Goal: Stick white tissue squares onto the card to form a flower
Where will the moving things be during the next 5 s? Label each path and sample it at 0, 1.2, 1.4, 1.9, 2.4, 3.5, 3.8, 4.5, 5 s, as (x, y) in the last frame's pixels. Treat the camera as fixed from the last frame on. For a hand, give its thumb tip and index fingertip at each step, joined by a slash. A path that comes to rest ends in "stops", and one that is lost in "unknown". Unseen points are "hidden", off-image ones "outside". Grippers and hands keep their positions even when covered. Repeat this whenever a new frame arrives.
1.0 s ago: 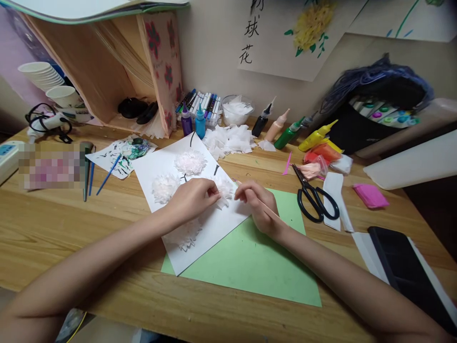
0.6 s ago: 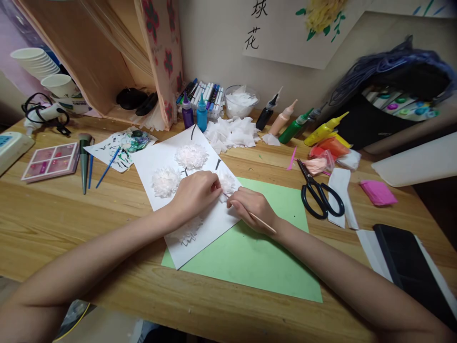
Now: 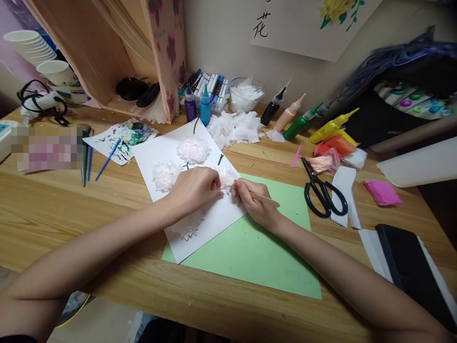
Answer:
wooden sculpting stick: (257, 196) (259, 201) (258, 198) (258, 193) (261, 202) (259, 191) (265, 196) (269, 203) (272, 198)
left hand: (221, 190)/(215, 189) (222, 183)/(214, 187) (222, 183)/(214, 188) (222, 185)/(214, 188) (224, 183)/(213, 189) (223, 187)/(216, 191) (224, 191)/(218, 193) (220, 172)/(216, 176) (240, 98)/(236, 102)
right hand: (237, 183)/(235, 199) (238, 187)/(236, 203) (237, 186)/(234, 200) (239, 179)/(234, 197) (242, 188)/(238, 204) (241, 176)/(236, 196) (247, 179)/(241, 201) (250, 185)/(241, 204) (258, 182)/(248, 202)

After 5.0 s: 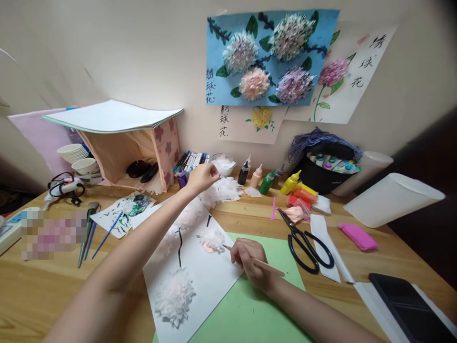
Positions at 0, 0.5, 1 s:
left hand: (219, 174)/(217, 176) (214, 179)/(211, 178) (210, 184)/(210, 183)

